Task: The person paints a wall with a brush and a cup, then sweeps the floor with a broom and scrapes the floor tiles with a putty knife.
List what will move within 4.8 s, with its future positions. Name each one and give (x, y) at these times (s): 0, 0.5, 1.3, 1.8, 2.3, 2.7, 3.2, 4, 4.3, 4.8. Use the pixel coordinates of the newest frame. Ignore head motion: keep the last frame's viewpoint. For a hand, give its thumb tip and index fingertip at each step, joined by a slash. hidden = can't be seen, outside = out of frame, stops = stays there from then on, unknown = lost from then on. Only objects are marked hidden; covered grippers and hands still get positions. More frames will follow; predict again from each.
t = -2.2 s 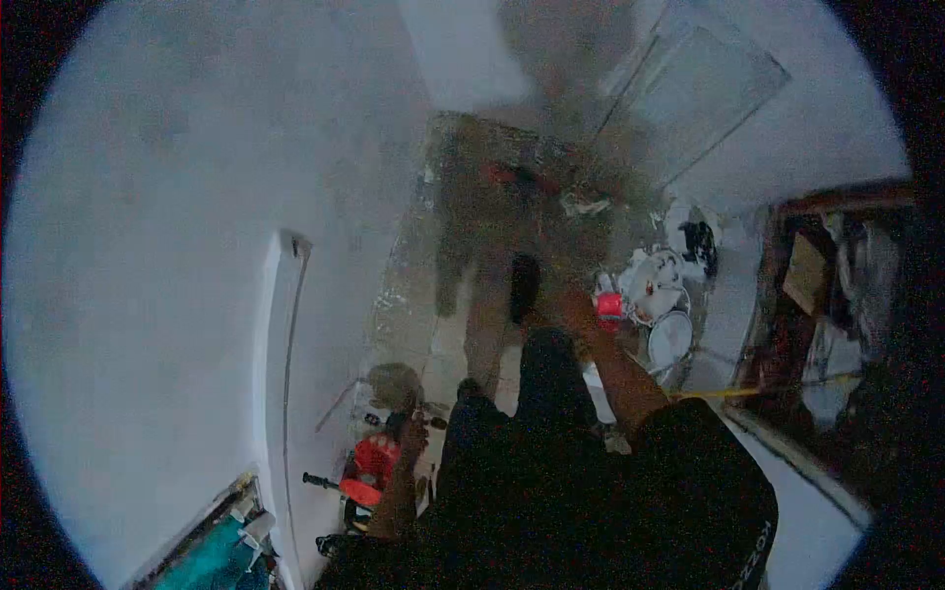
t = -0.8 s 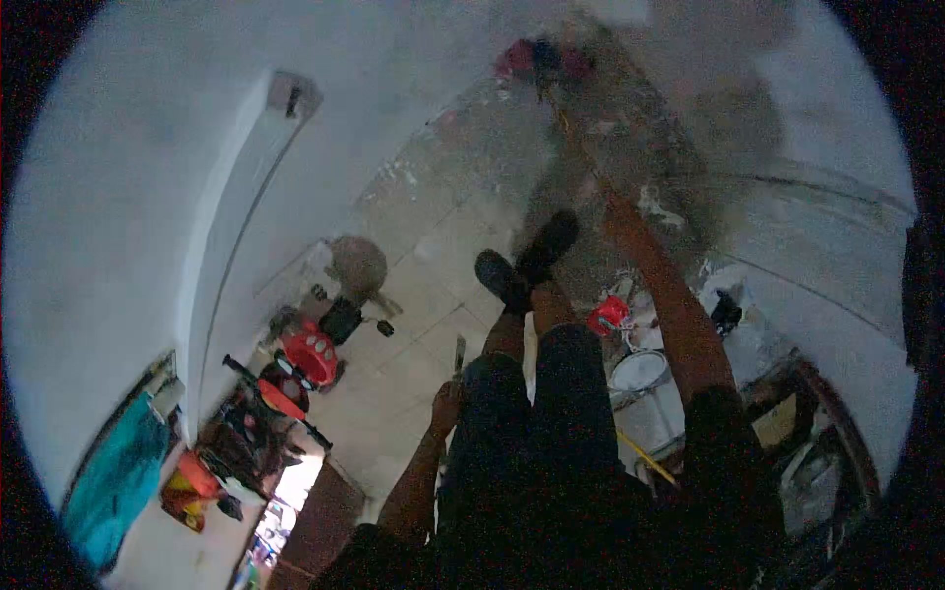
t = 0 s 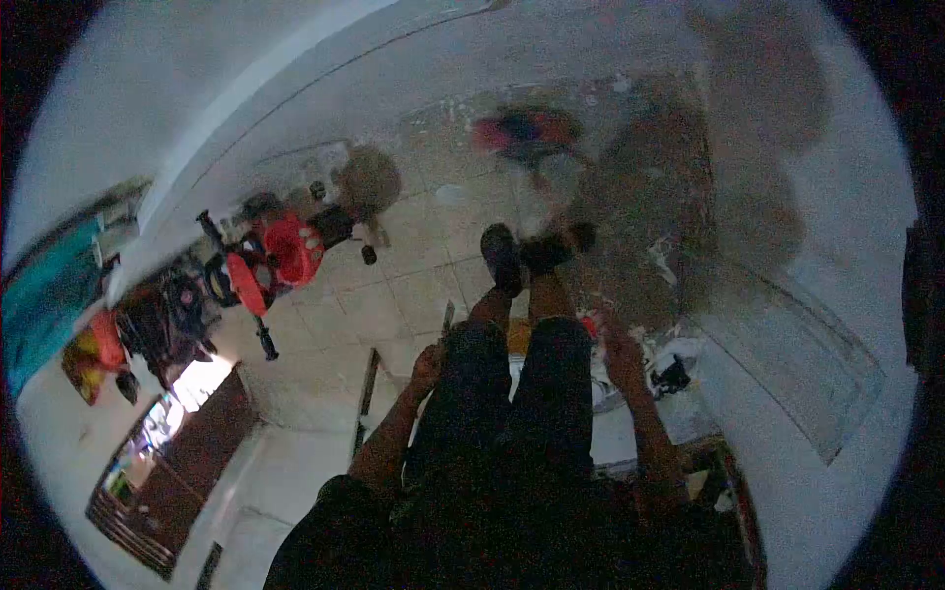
broom with red and blue bristles: (554, 199) (508, 203) (456, 221) (386, 282) (388, 408) (335, 437) (283, 445) (215, 448) (197, 436) (158, 358)
metal putty knife: (446, 327) (444, 355) (453, 355) (439, 383) (374, 407) (333, 446) (282, 458) (216, 436) (204, 410) (256, 427)
left hand: (442, 344)/(443, 347) (443, 363)/(448, 363) (454, 368)/(460, 367) (435, 393)/(440, 393) (386, 412)/(406, 407) (332, 437)/(339, 432) (280, 449)/(284, 446) (211, 432)/(217, 432) (204, 412)/(214, 410) (250, 423)/(259, 424)
right hand: (605, 339)/(603, 322) (517, 261)/(525, 252) (480, 270)/(485, 266) (454, 306)/(458, 309) (403, 402)/(405, 405) (302, 556)/(300, 539) outside (204, 457)/(210, 452) (184, 427)/(189, 427) (135, 345)/(137, 349)

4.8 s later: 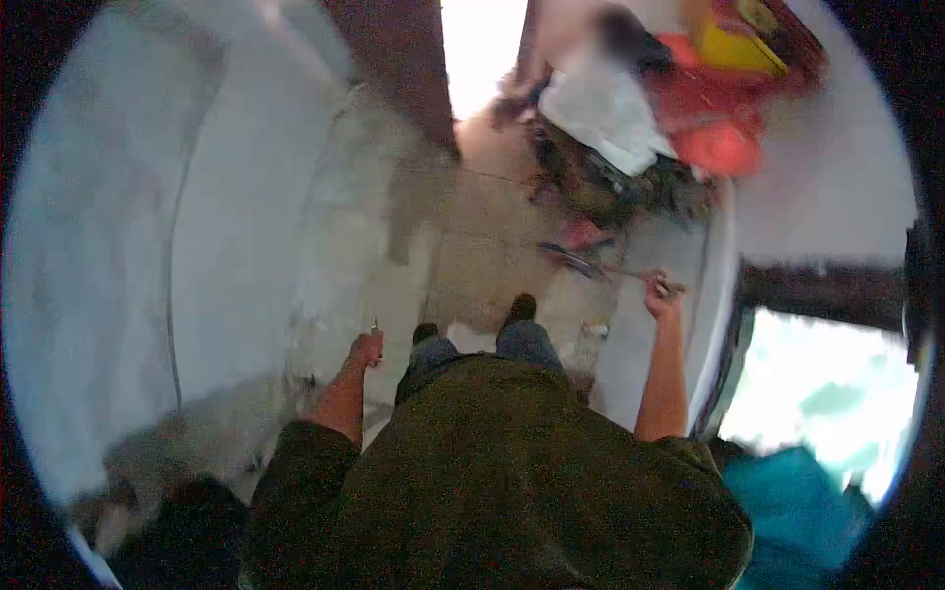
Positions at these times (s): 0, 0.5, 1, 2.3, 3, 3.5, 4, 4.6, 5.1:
broom with red and blue bristles: (608, 270) (642, 243) (618, 240) hidden hidden hidden hidden hidden hidden
metal putty knife: (375, 330) (421, 312) (398, 282) hidden (361, 140) (356, 131) (358, 132) (352, 128) (352, 127)
left hand: (387, 333)/(380, 343) (426, 320)/(430, 333) (404, 284)/(419, 289) (413, 240)/(420, 245) (368, 184)/(343, 198) unknown
right hand: (667, 275)/(660, 267) (715, 224)/(711, 215) (656, 214)/(643, 216) (403, 140)/(402, 130) (368, 141)/(361, 134) (368, 132)/(364, 129) (359, 128)/(357, 125) stops

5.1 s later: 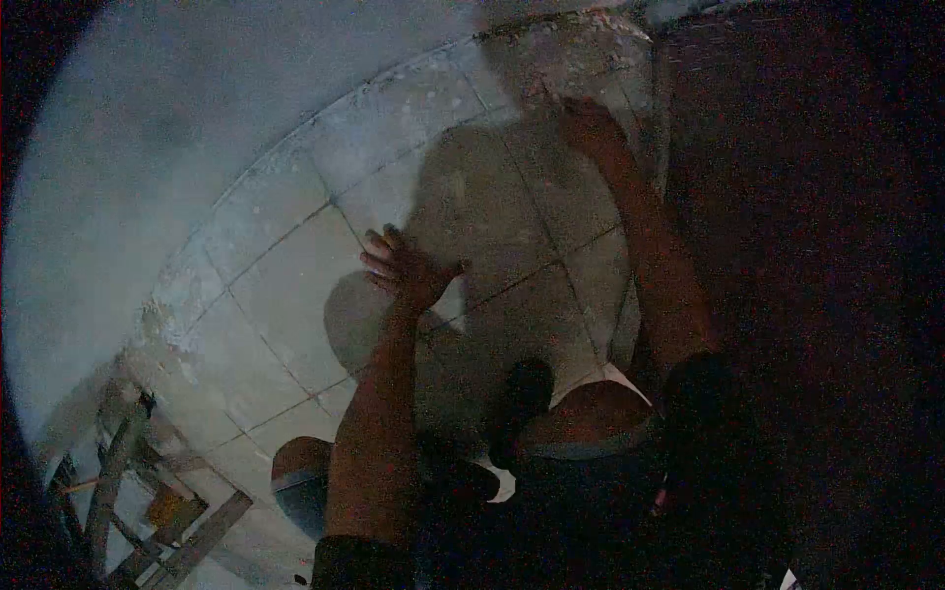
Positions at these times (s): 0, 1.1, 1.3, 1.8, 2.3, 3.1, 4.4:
metal putty knife: (549, 97) (567, 124) (562, 94) (570, 99) (568, 78) (550, 57) (528, 52)
right hand: (565, 110)/(566, 97) (582, 135)/(576, 114) (576, 120)/(574, 100) (582, 112)/(580, 95) (577, 96)/(571, 75) (559, 79)/(558, 68) (543, 69)/(546, 62)

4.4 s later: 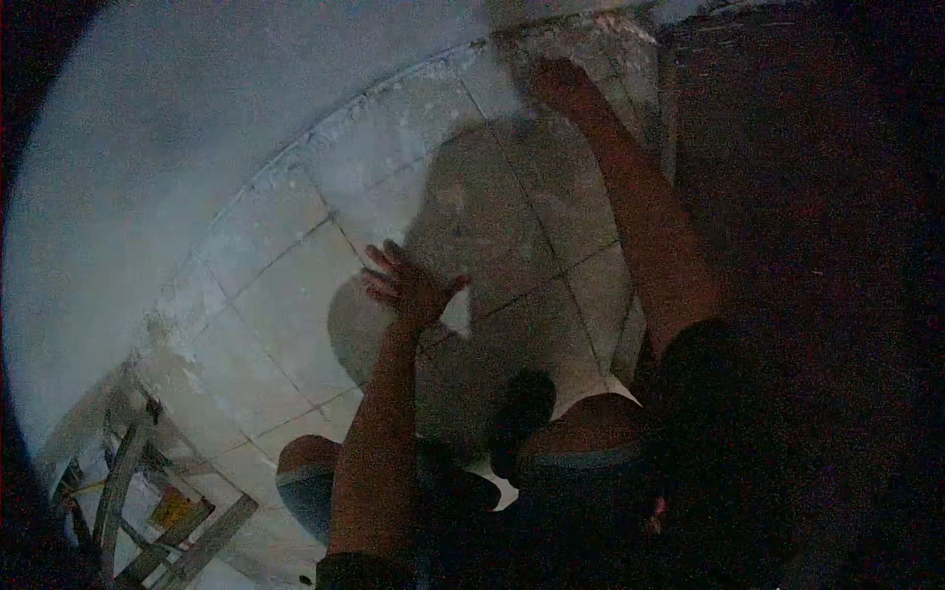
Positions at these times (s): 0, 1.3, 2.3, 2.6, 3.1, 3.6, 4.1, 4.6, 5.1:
metal putty knife: (529, 59) (453, 163) (416, 105) (432, 153) (399, 174) (391, 195) (319, 206) (309, 195) (306, 226)
right hand: (543, 75)/(546, 68) (466, 183)/(465, 153) (430, 135)/(434, 131) (442, 168)/(440, 145) (407, 205)/(395, 186) (406, 216)/(389, 183) (328, 232)/(314, 202) (319, 221)/(323, 201) (309, 238)/(295, 211)

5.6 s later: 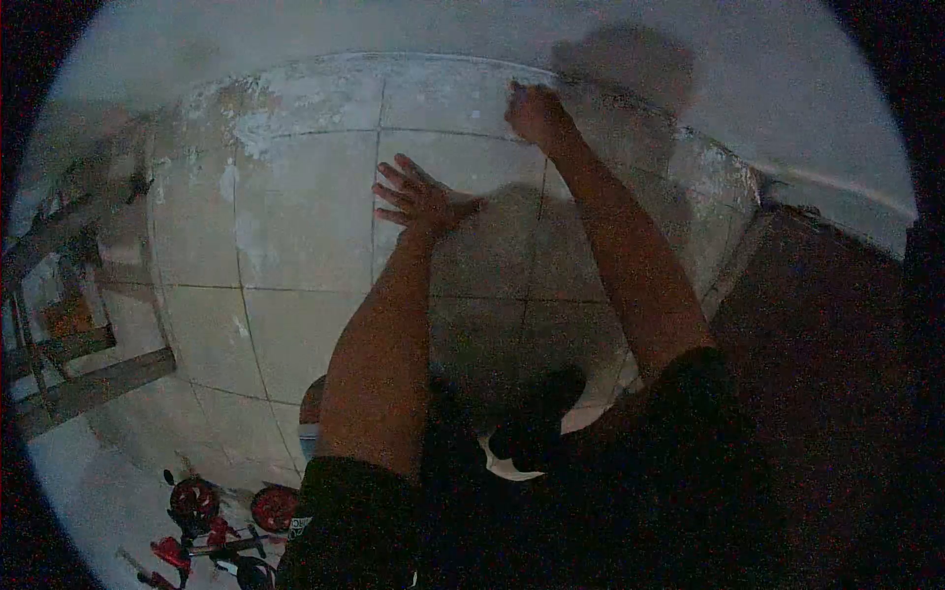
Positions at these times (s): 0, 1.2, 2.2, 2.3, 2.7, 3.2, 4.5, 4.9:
metal putty knife: (514, 83) (485, 114) (469, 108) (461, 84) (451, 88) (443, 99) (410, 95) (396, 133)
left hand: (479, 197)/(395, 156) (446, 189)/(396, 155) (465, 191)/(393, 157) (473, 195)/(394, 158) (370, 165)/(364, 153) (274, 273)/(233, 317) (278, 276)/(229, 323) (232, 295)/(220, 295)
right hand: (515, 117)/(521, 112) (488, 145)/(485, 122) (467, 128)/(474, 123) (458, 110)/(466, 107) (451, 117)/(462, 112) (446, 129)/(441, 114) (411, 127)/(412, 105) (388, 164)/(396, 138)

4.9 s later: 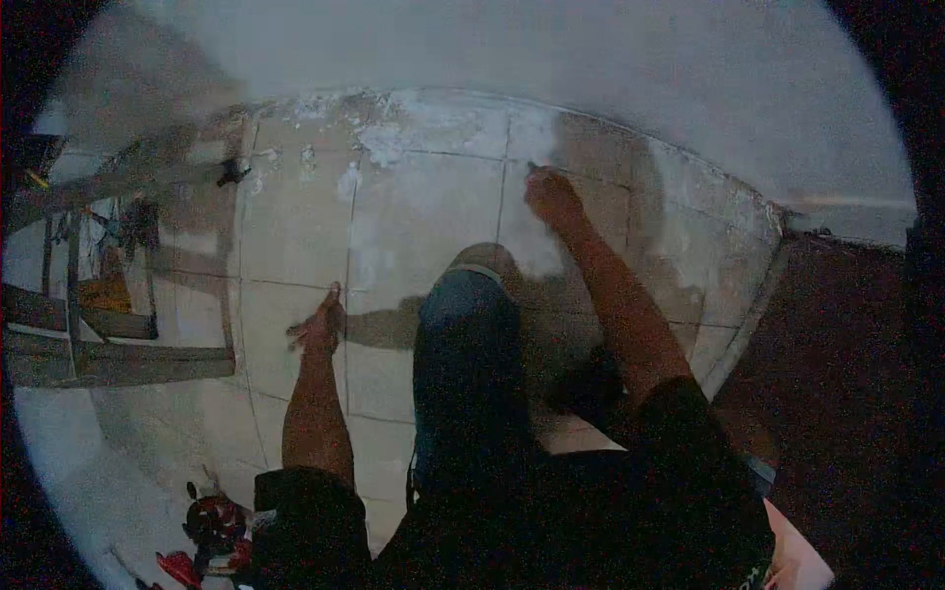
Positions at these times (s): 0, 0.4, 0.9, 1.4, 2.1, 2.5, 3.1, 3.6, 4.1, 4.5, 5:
metal putty knife: (532, 164) (486, 157) (473, 148) (475, 159) (477, 140) (481, 139) (491, 123) (497, 121) (481, 163) (410, 147) (425, 171)
left hand: (341, 295)/(319, 296) (334, 282)/(286, 332) (339, 286)/(292, 319) (327, 284)/(300, 316) (336, 289)/(305, 315) (331, 290)/(316, 319) (332, 288)/(308, 311) (338, 284)/(302, 321) (344, 292)/(290, 331) (345, 285)/(292, 331) (358, 284)/(308, 327)
right hand: (525, 188)/(529, 169) (488, 179)/(485, 164) (478, 175)/(476, 158) (476, 181)/(478, 157) (477, 162)/(480, 149) (479, 159)/(484, 151) (494, 151)/(492, 133) (495, 152)/(488, 131) (486, 176)/(482, 157) (417, 166)/(413, 151) (430, 183)/(421, 167)

